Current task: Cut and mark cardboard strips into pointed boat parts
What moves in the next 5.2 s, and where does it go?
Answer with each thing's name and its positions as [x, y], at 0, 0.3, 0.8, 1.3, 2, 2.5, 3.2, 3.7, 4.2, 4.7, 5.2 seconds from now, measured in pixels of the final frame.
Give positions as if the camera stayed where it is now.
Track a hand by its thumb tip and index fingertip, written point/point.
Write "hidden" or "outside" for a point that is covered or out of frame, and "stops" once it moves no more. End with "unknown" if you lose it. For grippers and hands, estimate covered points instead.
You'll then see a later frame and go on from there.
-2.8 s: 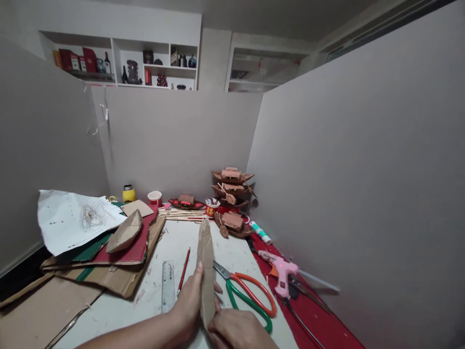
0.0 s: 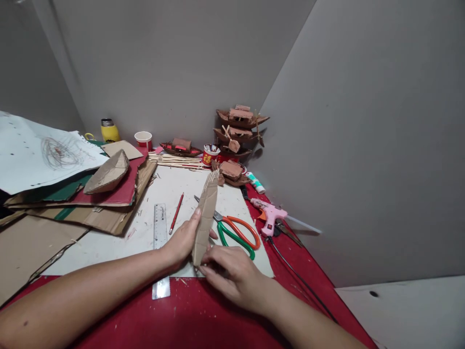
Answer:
pointed brown cardboard strip: [206, 219] [206, 220] [206, 225] [220, 252] [206, 250] [219, 242] [199, 264] [188, 277] [194, 279] [195, 273] [199, 269]
left hand: [199, 208]/[216, 236] [199, 209]/[216, 238] [196, 211]/[218, 242] [224, 242]/[234, 276] [225, 244]/[233, 249] [222, 254]/[237, 229] [223, 237]/[223, 239] [221, 241]/[224, 248] [219, 241]/[221, 249] [222, 242]/[222, 253] [218, 236]/[222, 258]
right hand: [205, 269]/[204, 271] [200, 272]/[201, 273] [236, 224]/[233, 233] [254, 204]/[252, 203] [233, 222]/[228, 240] [229, 224]/[227, 240] [230, 228]/[228, 218] [224, 229]/[220, 231] [224, 233]/[221, 239] [225, 232]/[222, 235] [225, 240]/[225, 247]

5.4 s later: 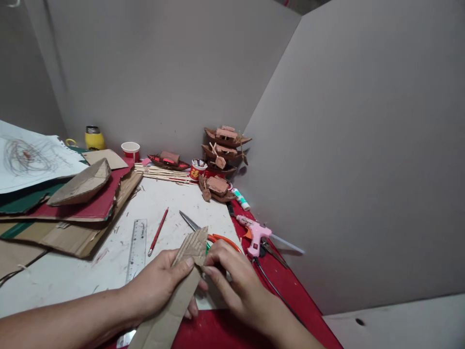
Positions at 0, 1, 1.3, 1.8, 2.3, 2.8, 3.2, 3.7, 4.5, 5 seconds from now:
pointed brown cardboard strip: [177, 296] [169, 312] [175, 310] [167, 310] [168, 301] [172, 308] [174, 308] [170, 316] [179, 322] [167, 323]
left hand: [198, 257]/[204, 284] [206, 278]/[202, 277] [204, 282]/[201, 280] [200, 280]/[194, 276] [198, 266]/[194, 257] [203, 280]/[201, 251] [205, 281]/[205, 255] [207, 277]/[206, 273] [212, 287]/[212, 259] [204, 275]/[208, 258]
right hand: [210, 267]/[210, 276] [203, 278]/[201, 287] [212, 264]/[208, 270] [208, 283]/[205, 292] unknown

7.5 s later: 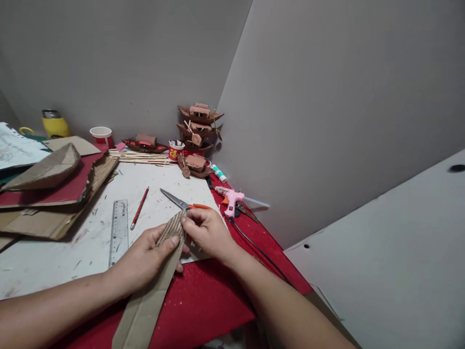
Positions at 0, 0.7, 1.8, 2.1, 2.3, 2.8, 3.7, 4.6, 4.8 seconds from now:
pointed brown cardboard strip: [154, 283] [161, 269] [167, 257] [155, 248] [147, 231] [142, 228] [145, 226] [157, 242] [157, 242]
left hand: [184, 237]/[187, 243] [185, 232]/[189, 242] [175, 219]/[197, 243] [156, 201]/[185, 221] [142, 194]/[168, 205] [137, 194]/[161, 204] [136, 199]/[159, 211] [156, 206]/[168, 217] [162, 209]/[171, 219]
right hand: [182, 223]/[186, 234] [185, 209]/[188, 220] [199, 196]/[199, 208] [195, 198]/[191, 202] [181, 218]/[180, 225] [152, 290]/[147, 288] [148, 280]/[147, 281] [152, 255]/[160, 264] [151, 257]/[159, 265]

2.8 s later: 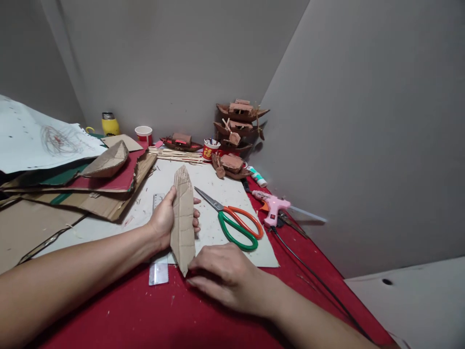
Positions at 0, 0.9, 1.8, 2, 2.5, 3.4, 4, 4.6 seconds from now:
pointed brown cardboard strip: [182, 221] [184, 220] [196, 236] [197, 237] [203, 234] [206, 240] [206, 243] [210, 246]
left hand: [177, 188]/[199, 201] [177, 192]/[197, 206] [196, 201]/[207, 214] [201, 205]/[210, 217] [215, 217]/[212, 223] [225, 228]/[231, 218] [226, 229]/[236, 225] [228, 231]/[238, 224]
right hand: [193, 281]/[187, 279] [187, 271]/[186, 272] [193, 249]/[200, 259] [192, 250]/[199, 260] [202, 258]/[208, 265] [222, 220]/[225, 235] stops

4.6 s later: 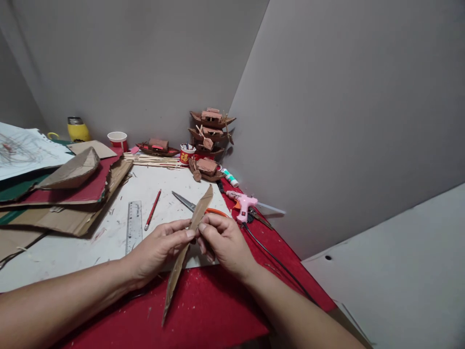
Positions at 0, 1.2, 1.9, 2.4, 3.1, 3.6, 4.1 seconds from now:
pointed brown cardboard strip: [184, 250] [191, 256] [179, 267] [176, 262] [181, 255] stops
left hand: [200, 233]/[210, 225] [205, 241]/[211, 244] [191, 231]/[202, 260] [185, 222]/[197, 253] [197, 227]/[200, 255] [200, 233]/[210, 231] [199, 233]/[208, 237]

